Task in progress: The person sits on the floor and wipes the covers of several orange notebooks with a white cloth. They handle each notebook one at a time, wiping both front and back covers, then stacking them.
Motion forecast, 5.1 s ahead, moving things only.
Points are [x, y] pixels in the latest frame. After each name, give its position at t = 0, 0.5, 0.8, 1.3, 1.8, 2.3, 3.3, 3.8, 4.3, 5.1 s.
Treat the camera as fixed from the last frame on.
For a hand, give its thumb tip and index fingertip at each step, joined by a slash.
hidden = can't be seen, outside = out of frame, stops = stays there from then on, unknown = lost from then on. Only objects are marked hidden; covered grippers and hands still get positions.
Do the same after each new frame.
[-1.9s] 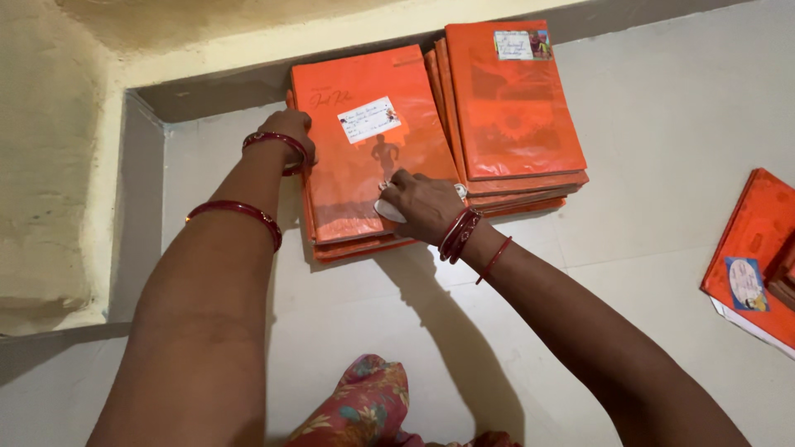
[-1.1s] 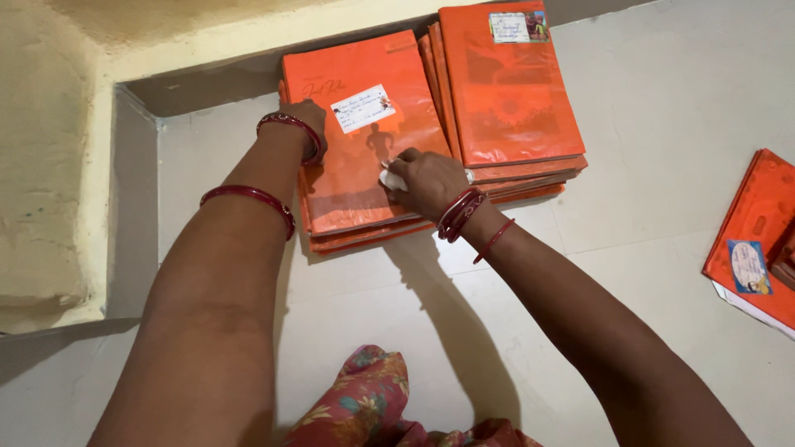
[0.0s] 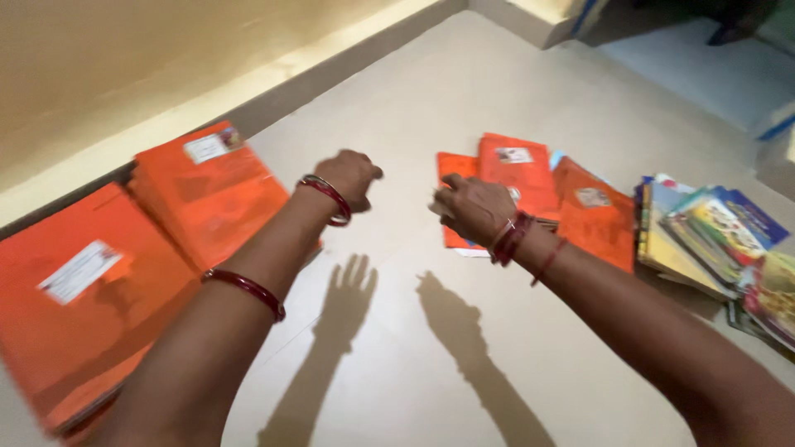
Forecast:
white cloth: [445, 199] [578, 257] [586, 266] [552, 248] [540, 259] [548, 249] [584, 237] [601, 193] [527, 231] [513, 303]
orange notebook with blue label: [462, 199] [462, 199] [462, 199] [483, 215] [479, 211] [480, 208] [506, 211] [516, 154] [487, 137] [446, 179]
pink A4 cover sheet: [472, 252] [472, 252] [472, 252] [472, 252] [472, 252] [472, 252] [472, 252] [472, 252] [472, 252] [470, 270]
small stack of orange notebooks: [517, 178] [517, 178] [517, 178] [517, 178] [529, 184] [532, 181] [552, 175] [557, 187] stops
left hand: [361, 202]/[379, 177] [477, 246]/[486, 221] [474, 254]/[473, 230] [467, 226]/[448, 212] [458, 231]/[447, 223] [459, 234]/[444, 232] [492, 211]/[496, 207] [498, 124]/[499, 121] [467, 106]/[463, 95] [426, 185]/[433, 176]
right hand: [443, 219]/[440, 206] [578, 269]/[574, 252] [585, 272]/[586, 264] [542, 253]/[550, 245] [533, 247]/[538, 249] [547, 231]/[545, 241] [580, 206]/[567, 219] [593, 163]/[586, 173] [522, 250]/[533, 221] [498, 288]/[506, 288]

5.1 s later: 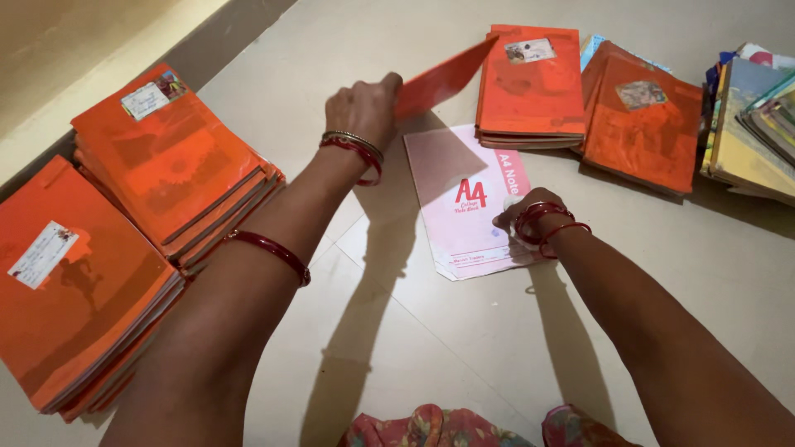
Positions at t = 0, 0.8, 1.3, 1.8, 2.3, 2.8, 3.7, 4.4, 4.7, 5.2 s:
white cloth: [522, 236] [570, 186] [678, 140] [535, 169] [621, 151] [602, 130] [527, 183] [480, 169] [503, 194] [492, 182]
orange notebook with blue label: [422, 93] [420, 120] [422, 120] [440, 152] [495, 179] [484, 190] [473, 235] [468, 228] stops
pink A4 cover sheet: [472, 201] [489, 178] [685, 43] [653, 96] stops
left hand: [382, 107]/[389, 93] [400, 131]/[402, 123] [421, 134]/[420, 119] [478, 168]/[483, 153] [489, 134]/[466, 57] [439, 139]/[437, 133] [422, 248]/[418, 198] [415, 259]/[414, 188] stops
right hand: [501, 221]/[513, 219] [548, 175]/[549, 168] [659, 107]/[666, 109] [517, 135]/[505, 160] [576, 141]/[564, 117] [579, 102]/[609, 85] [533, 155]/[539, 155] [472, 193]/[476, 170] [481, 210]/[486, 192] [483, 207]/[481, 186]

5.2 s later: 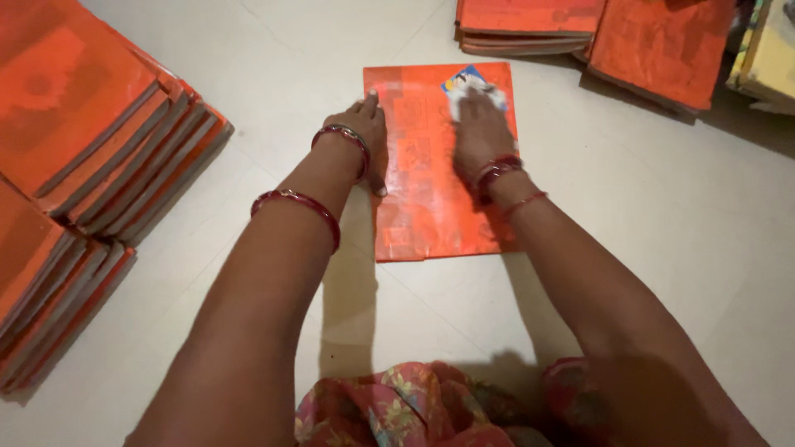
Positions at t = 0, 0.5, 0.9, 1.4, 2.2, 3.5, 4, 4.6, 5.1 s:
white cloth: [477, 99] [427, 154] [482, 147] [422, 182] [486, 73] [420, 120] [490, 122] [450, 157] [416, 193]
right hand: [465, 132]/[463, 105] [412, 180]/[413, 152] [468, 178]/[468, 154] [421, 220]/[408, 189] [470, 106]/[473, 79] [421, 156]/[405, 122] [477, 153]/[480, 119] [456, 193]/[437, 164] [414, 235]/[402, 200]

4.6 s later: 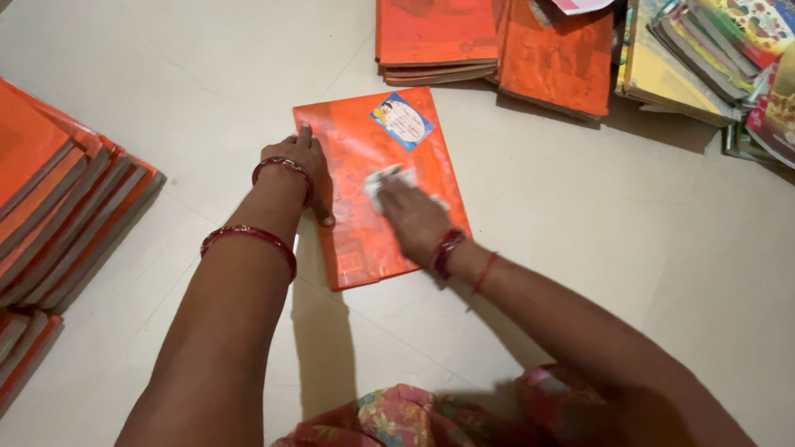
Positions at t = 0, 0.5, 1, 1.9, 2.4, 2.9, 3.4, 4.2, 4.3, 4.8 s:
white cloth: [390, 185] [363, 223] [435, 200] [343, 104] [370, 109] [342, 230] [438, 149] [456, 127] [450, 131] [476, 125]
orange notebook with blue label: [381, 186] [384, 188] [383, 186] [386, 185] [387, 184] [383, 199] [379, 199] [380, 190] [375, 194] [374, 171]
left hand: [331, 230]/[314, 140] [331, 225]/[313, 141] [331, 231]/[316, 144] [333, 234]/[312, 141] [333, 234]/[312, 144] [307, 221]/[319, 143] [314, 244]/[315, 146] [325, 221]/[313, 151] [337, 194]/[297, 134] [311, 99]/[309, 94]
right hand: [401, 218]/[379, 193] [366, 264]/[350, 231] [444, 230]/[432, 208] [340, 137]/[332, 108] [377, 142]/[366, 112] [360, 269]/[327, 244] [431, 181]/[430, 150] [435, 146]/[443, 131] [432, 147]/[438, 127] [457, 138]/[467, 126]

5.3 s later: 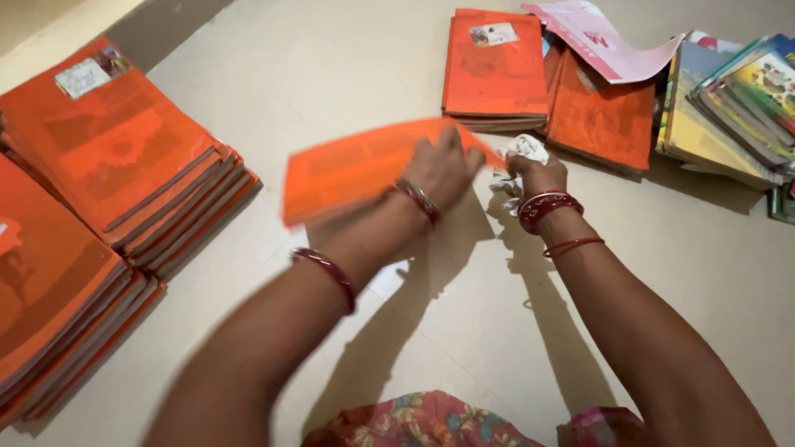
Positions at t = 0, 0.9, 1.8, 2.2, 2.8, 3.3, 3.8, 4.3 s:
white cloth: [525, 153] [385, 204] [375, 180] [457, 150] [387, 231] [479, 199] [436, 162] [353, 232]
orange notebook with blue label: [385, 168] [408, 218] [410, 219] [405, 220] [408, 219] [410, 220] stops
left hand: [463, 166]/[469, 155] [345, 269]/[347, 192] [351, 270]/[342, 185] [351, 269]/[342, 186] [350, 267]/[341, 186] [350, 267]/[343, 190] [354, 263]/[343, 187] [347, 196]/[337, 186]
right hand: [510, 157]/[517, 149] [371, 227]/[366, 206] [381, 214]/[360, 185] [446, 181]/[445, 147] [388, 264]/[371, 234] [471, 226]/[471, 197] [421, 184]/[420, 152] [358, 272]/[333, 249]

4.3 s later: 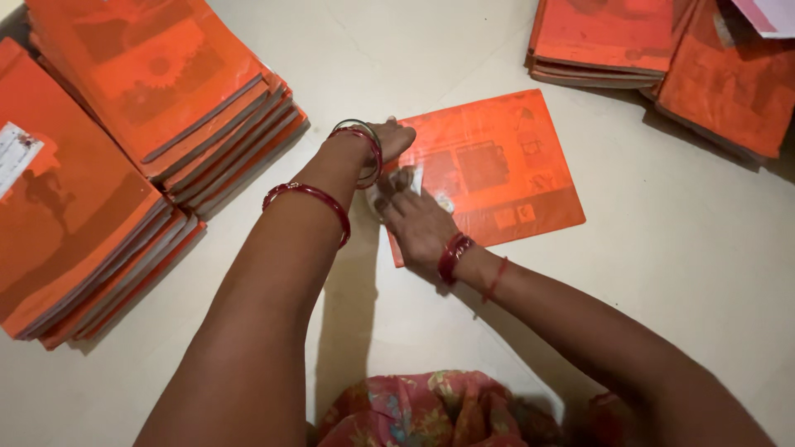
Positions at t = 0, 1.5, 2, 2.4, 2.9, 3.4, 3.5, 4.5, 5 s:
white cloth: [404, 185] [527, 108] [452, 181] [562, 151] [438, 153] [551, 141] [526, 163] [552, 140] [564, 131]
left hand: [401, 142]/[390, 127] [394, 208]/[389, 144] [391, 207]/[389, 152] [395, 207]/[390, 147] [393, 212]/[389, 149] [393, 209]/[388, 149] [392, 211]/[389, 150] [394, 209]/[389, 151] [392, 210]/[385, 157]
right hand: [403, 230]/[379, 201] [514, 141]/[513, 106] [453, 219]/[437, 187] [548, 180]/[552, 154] [446, 195]/[427, 164] [533, 175]/[536, 144] [511, 197]/[510, 162] [533, 176]/[537, 140] [557, 130]/[575, 129]

